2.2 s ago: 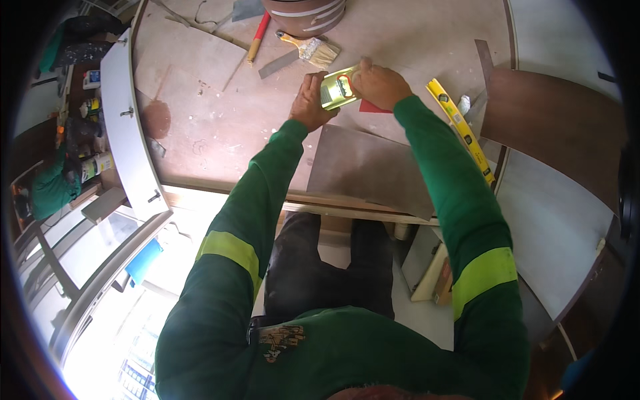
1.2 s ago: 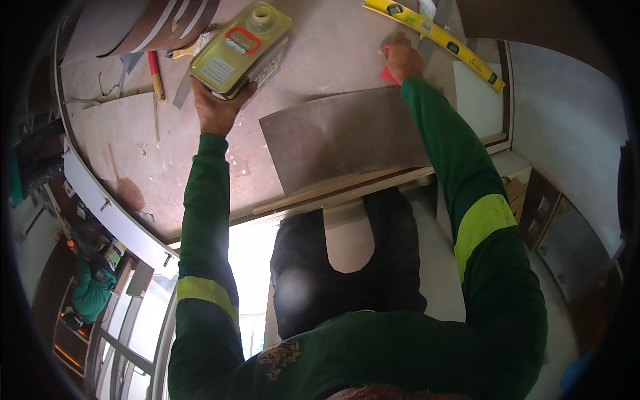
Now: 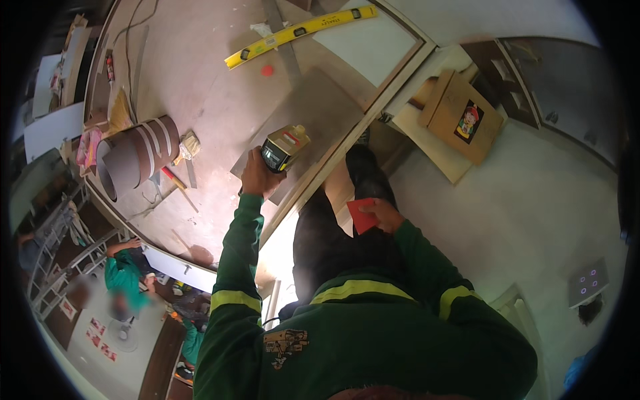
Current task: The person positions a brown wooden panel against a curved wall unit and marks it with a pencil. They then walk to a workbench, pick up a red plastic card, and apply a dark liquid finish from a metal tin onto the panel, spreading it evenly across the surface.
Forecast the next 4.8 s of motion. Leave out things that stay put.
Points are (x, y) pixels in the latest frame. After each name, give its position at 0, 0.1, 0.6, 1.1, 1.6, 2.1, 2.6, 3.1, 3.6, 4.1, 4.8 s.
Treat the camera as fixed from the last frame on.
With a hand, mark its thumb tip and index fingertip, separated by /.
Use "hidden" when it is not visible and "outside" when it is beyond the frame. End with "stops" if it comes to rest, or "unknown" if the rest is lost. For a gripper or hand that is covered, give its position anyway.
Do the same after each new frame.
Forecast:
yellow and black metal tin: (285, 147) (286, 141) (293, 133) (298, 133) (268, 183) (256, 203) (268, 198) (231, 157) (202, 110) (208, 130) (208, 130)
red plastic card: (362, 215) (363, 210) (363, 205) (365, 203) (360, 207) (344, 193) (294, 167) (338, 139) (341, 109) (342, 97) (290, 113)
thin brown wooden panel: (303, 125) (303, 125) (303, 125) (303, 125) (303, 125) (303, 125) (303, 125) (303, 125) (303, 125) (299, 138) (273, 156)
left hand: (284, 171)/(263, 151) (285, 164)/(266, 143) (294, 148)/(275, 124) (300, 151)/(278, 128) (274, 199)/(249, 183) (261, 219)/(238, 206) (267, 218)/(244, 201) (246, 180)/(216, 169) (215, 120)/(190, 126) (254, 166)/(245, 164) (253, 162)/(247, 147)
right hand: (361, 207)/(358, 203) (362, 202)/(359, 199) (363, 196)/(360, 192) (364, 195)/(362, 190) (357, 200)/(355, 195) (340, 187)/(339, 184) (289, 160)/(291, 155) (335, 135)/(341, 126) (340, 107)/(345, 101) (342, 102)/(346, 99) (295, 119)/(295, 113)

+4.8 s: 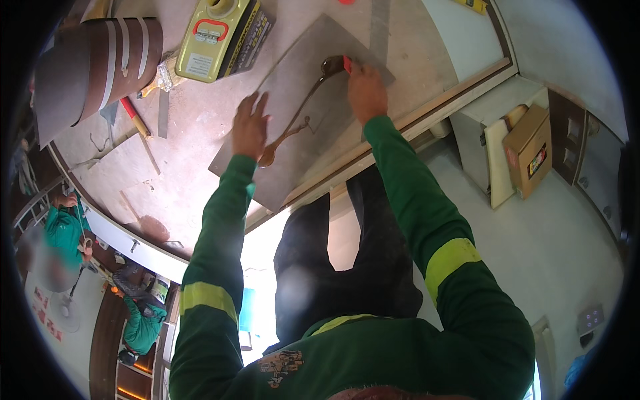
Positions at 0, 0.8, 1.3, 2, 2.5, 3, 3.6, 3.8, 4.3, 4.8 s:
red plastic card: (348, 65) (322, 70) (330, 31) (320, 34) (326, 90) (335, 26) (337, 21) (326, 25) (330, 19) (329, 18)
left hand: (267, 116)/(267, 92) (283, 95)/(286, 55) stops
right hand: (353, 75)/(355, 68) (335, 78)/(334, 69) (337, 43)/(338, 38) (328, 44)/(329, 40) (331, 87)/(334, 78) (338, 20)/(343, 16) (340, 25)/(346, 23) (333, 33)/(337, 29) (333, 30)/(337, 25) (332, 30)/(336, 24)

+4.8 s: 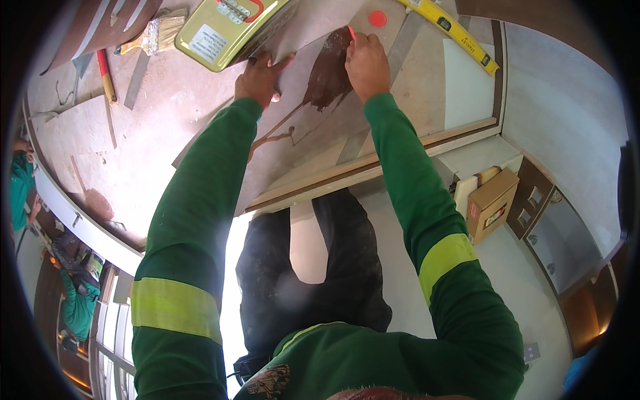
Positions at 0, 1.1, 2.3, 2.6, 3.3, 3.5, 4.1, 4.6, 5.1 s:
red plastic card: (352, 33) hidden (365, 104) (382, 99) (361, 103) (381, 98) (386, 105) (377, 111) (376, 112)
right hand: (350, 46)/(356, 42) (355, 43)/(343, 37) (383, 111)/(374, 99) (384, 110)/(386, 102) (367, 120)/(369, 107) (381, 113)/(385, 100) (385, 121)/(389, 108) (378, 125)/(382, 113) (376, 125)/(381, 112)

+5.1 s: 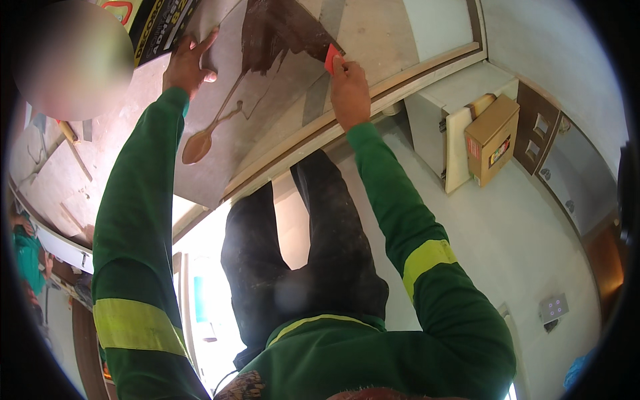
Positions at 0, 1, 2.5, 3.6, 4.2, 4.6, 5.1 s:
red plastic card: (332, 59) (345, 61) (327, 58) (308, 95) (368, 92) (523, 119) (371, 62)
thin brown wooden panel: (247, 101) (247, 101) (247, 101) (247, 101) (248, 101) (282, 45) (319, 101)
left hand: (207, 75)/(218, 30) (208, 72)/(220, 28) (211, 76)/(222, 31) (212, 73)/(218, 30) (219, 56)/(209, 51) (189, 8)/(184, 6) (285, 129)/(278, 112)
right hand: (336, 73)/(338, 58) (352, 76)/(352, 59) (328, 72)/(333, 57) (317, 109)/(315, 92) (368, 98)/(363, 101) (533, 134)/(522, 117) (379, 70)/(378, 66)

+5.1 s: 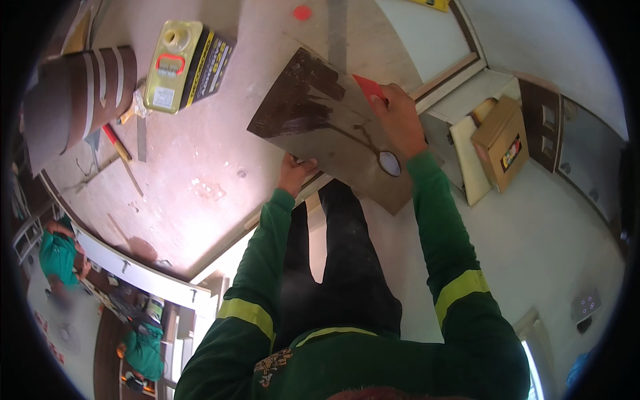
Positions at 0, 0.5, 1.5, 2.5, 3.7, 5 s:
red plastic card: (369, 90) (330, 72) (310, 56) (313, 56) (305, 65) (312, 130)
left hand: (313, 156)/(306, 142) (288, 149)/(288, 135) (290, 148)/(286, 146) (289, 147)/(282, 148) (288, 147)/(287, 135) (259, 137)/(281, 132)
right hand: (376, 96)/(376, 93) (337, 82)/(336, 73) (315, 66)/(313, 56) (319, 67)/(318, 58) (316, 73)/(313, 65) (329, 142)/(317, 126)

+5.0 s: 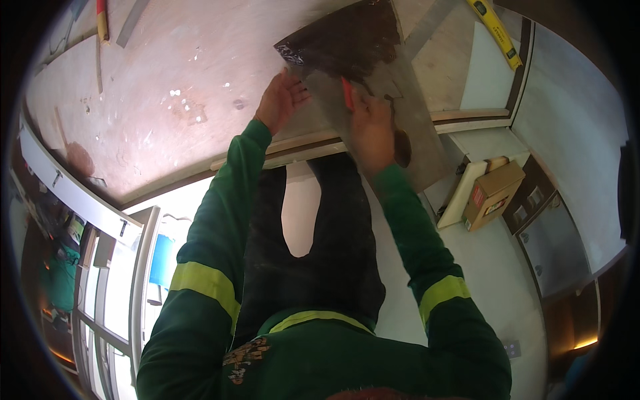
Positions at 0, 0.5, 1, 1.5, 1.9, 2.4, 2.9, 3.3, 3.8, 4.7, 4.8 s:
red plastic card: (348, 94) (338, 73) (304, 38) (295, 69) (319, 73) (310, 64) (289, 61) (279, 61) (274, 52) (289, 16) (282, 18)
thin brown wooden panel: (370, 95) (367, 97) (369, 95) (369, 93) (370, 95) (368, 97) (361, 91) (364, 89) (366, 90) (364, 78) (364, 78)
left hand: (281, 69)/(305, 75) (270, 68)/(296, 70) (255, 55)/(290, 49) (244, 58)/(295, 54) (250, 56)/(299, 61) (251, 56)/(298, 62) (250, 58)/(298, 59) (251, 56)/(298, 61) (255, 55)/(302, 58) (239, 30)/(234, 15) (236, 34)/(231, 21)
right hand: (359, 115)/(356, 92) (353, 95)/(349, 72) (316, 55)/(311, 36) (307, 76)/(304, 70) (327, 89)/(327, 74) (319, 84)/(318, 64) (298, 84)/(299, 61) (295, 82)/(293, 63) (290, 72)/(286, 52) (298, 36)/(299, 29) (293, 35)/(293, 29)

